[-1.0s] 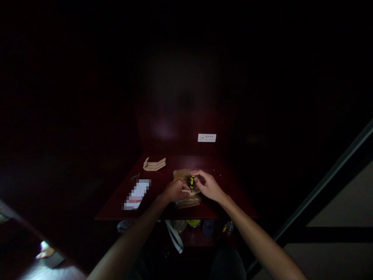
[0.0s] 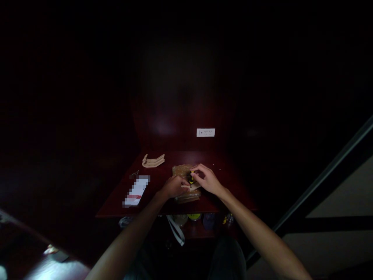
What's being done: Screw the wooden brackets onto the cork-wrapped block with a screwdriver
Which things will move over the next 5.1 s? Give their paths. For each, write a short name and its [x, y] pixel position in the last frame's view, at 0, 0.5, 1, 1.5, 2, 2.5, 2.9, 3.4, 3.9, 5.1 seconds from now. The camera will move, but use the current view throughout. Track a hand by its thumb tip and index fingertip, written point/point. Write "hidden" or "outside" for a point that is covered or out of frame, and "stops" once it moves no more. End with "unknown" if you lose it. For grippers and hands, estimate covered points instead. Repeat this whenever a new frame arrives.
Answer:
left hand: [189, 189]/[190, 186] [189, 189]/[190, 186] [189, 190]/[189, 187] [189, 189]/[189, 187] [189, 189]/[189, 187] [189, 189]/[189, 187] [190, 190]/[190, 186] [188, 189]/[189, 186] [189, 189]/[190, 186] [187, 191]/[186, 175]

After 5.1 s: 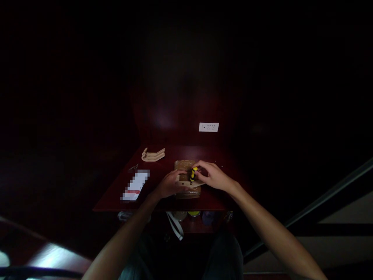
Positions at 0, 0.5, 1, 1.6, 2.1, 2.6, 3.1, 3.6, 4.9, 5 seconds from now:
left hand: [188, 188]/[187, 172] [185, 189]/[186, 181] stops
right hand: [197, 173]/[192, 169] [198, 178]/[190, 176] [190, 176]/[194, 174] [191, 180]/[191, 177] [194, 180]/[192, 177] [191, 179]/[191, 176] [190, 179]/[193, 176] [192, 180]/[191, 176] [194, 185]/[192, 177] [195, 184]/[191, 177]

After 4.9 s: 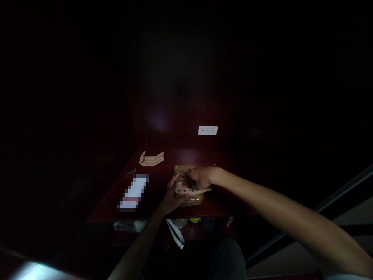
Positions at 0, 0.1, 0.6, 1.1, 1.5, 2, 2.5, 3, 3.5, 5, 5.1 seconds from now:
right hand: [196, 190]/[194, 182] [198, 189]/[193, 182] [194, 188]/[196, 184] [195, 188]/[190, 184] [194, 188]/[190, 184] [194, 190]/[188, 183] [191, 185]/[189, 183] [194, 183]/[189, 180] [194, 179]/[184, 173] [197, 179]/[188, 172] [197, 179]/[188, 173]

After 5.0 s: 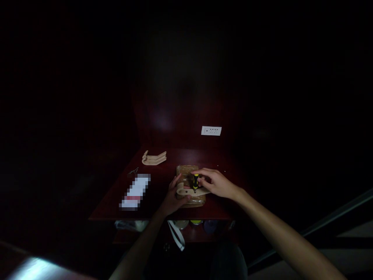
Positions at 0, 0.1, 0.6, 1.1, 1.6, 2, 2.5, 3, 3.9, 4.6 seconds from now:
yellow and black screwdriver: [196, 181] [196, 181] [197, 181] [197, 181] [198, 180] [198, 180] [199, 180] [213, 179] [221, 180] [214, 170]
right hand: [200, 180]/[191, 173] [200, 180]/[191, 174] [200, 179]/[193, 173] [197, 179]/[195, 176] [197, 180]/[197, 176] [198, 181]/[193, 176] [195, 182]/[193, 179] [211, 180]/[209, 179] [214, 186]/[216, 182] [221, 164]/[217, 166]

